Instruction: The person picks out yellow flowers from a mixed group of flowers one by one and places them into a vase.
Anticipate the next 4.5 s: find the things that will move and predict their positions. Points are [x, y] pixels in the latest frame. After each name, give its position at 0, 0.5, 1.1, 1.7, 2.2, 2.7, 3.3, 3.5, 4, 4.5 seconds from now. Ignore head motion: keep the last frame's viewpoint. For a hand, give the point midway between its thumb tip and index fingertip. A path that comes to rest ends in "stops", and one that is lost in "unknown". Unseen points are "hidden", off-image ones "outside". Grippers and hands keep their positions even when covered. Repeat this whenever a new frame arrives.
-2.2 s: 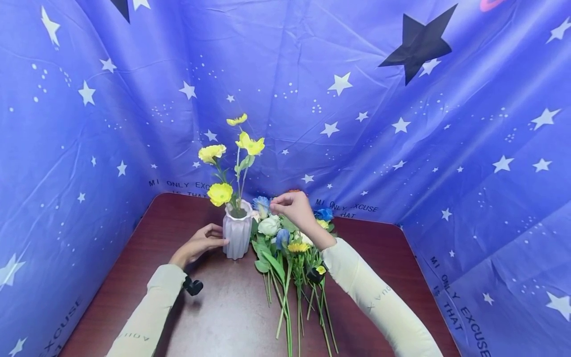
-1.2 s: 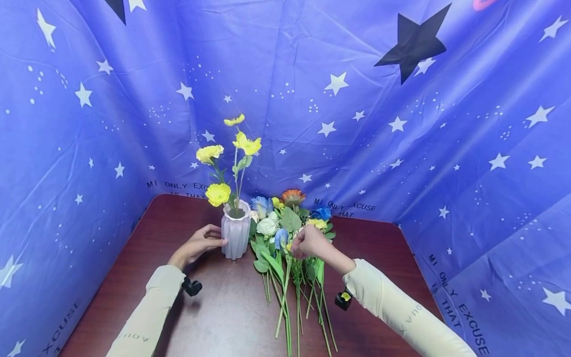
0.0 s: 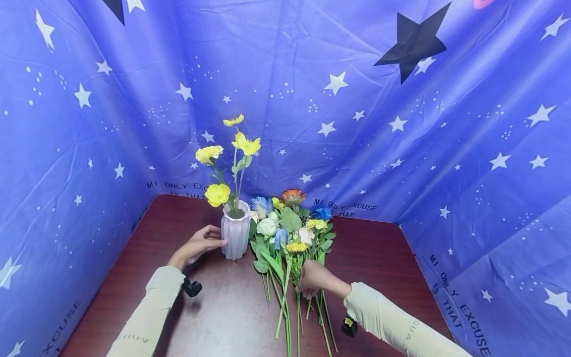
yellow sunflower with leafy stem: [297, 249] [297, 249] [297, 249] [297, 250] [298, 248] [295, 244] [292, 238] [293, 236] [290, 232] [292, 223]
right hand: [306, 293] [307, 297] [305, 304] [305, 310] [307, 307] [306, 303] [306, 296] [306, 294] [305, 288] [305, 279]

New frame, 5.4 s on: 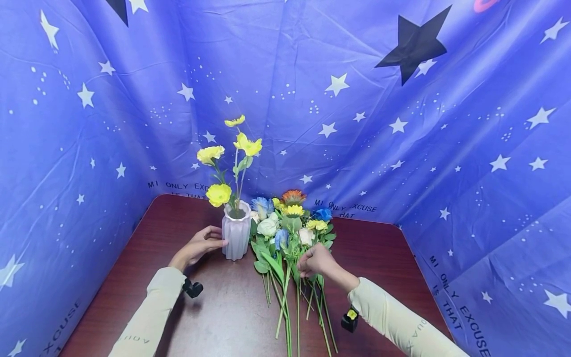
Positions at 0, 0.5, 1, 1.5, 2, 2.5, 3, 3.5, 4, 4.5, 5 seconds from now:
yellow sunflower with leafy stem: [294, 213] [295, 207] [294, 203] [291, 203] [290, 198] [290, 185] [297, 176] [304, 165] [303, 155] [304, 149] [300, 144]
right hand: [305, 269] [307, 263] [306, 259] [304, 258] [302, 253] [299, 240] [299, 229] [297, 219] [291, 209] [286, 203] [279, 197]

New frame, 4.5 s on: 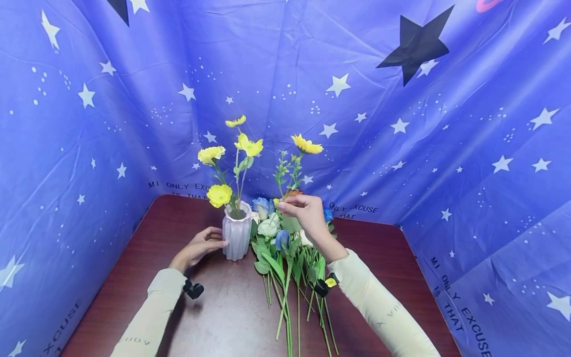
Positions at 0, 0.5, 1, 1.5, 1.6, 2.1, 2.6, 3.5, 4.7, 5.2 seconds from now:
yellow sunflower with leafy stem: [305, 150] [301, 145] [294, 144] [285, 145] [282, 147] [271, 152] [265, 155] [267, 156] [252, 152] [253, 151]
right hand: [286, 204] [279, 197] [273, 195] [266, 195] [264, 196] [259, 201] [257, 206] [255, 206] [250, 207] [248, 204]

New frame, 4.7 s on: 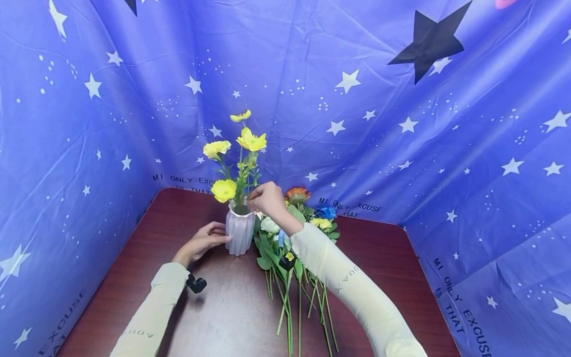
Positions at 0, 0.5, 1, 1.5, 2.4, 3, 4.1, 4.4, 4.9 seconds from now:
yellow sunflower with leafy stem: [258, 148] [259, 147] [256, 151] [260, 156] [260, 161] [255, 160] stops

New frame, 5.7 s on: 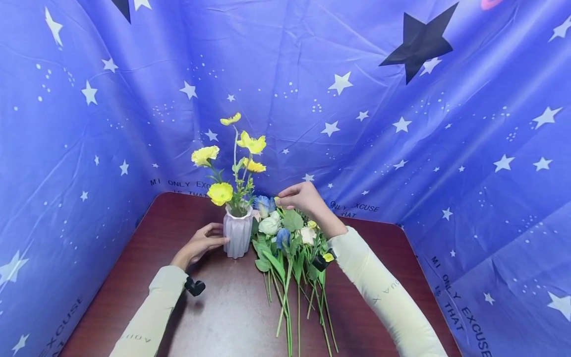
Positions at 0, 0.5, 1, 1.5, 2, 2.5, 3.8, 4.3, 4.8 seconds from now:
right hand: [284, 200] [301, 204] [313, 211] [323, 227] [323, 251] [322, 267] [319, 270] [319, 276] [316, 278]

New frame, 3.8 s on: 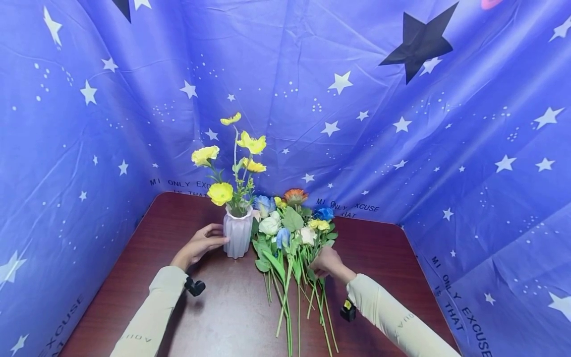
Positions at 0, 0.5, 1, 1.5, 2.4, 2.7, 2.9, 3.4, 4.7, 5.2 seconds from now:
yellow carnation: [319, 226] [319, 226] [319, 226] [317, 224] [312, 219] [312, 217] [313, 216] [315, 215] [325, 195] [341, 164]
right hand: [319, 270] [319, 276] [316, 278] [319, 276] [324, 269] [325, 267] [325, 264] [325, 260] [333, 250] [336, 221]

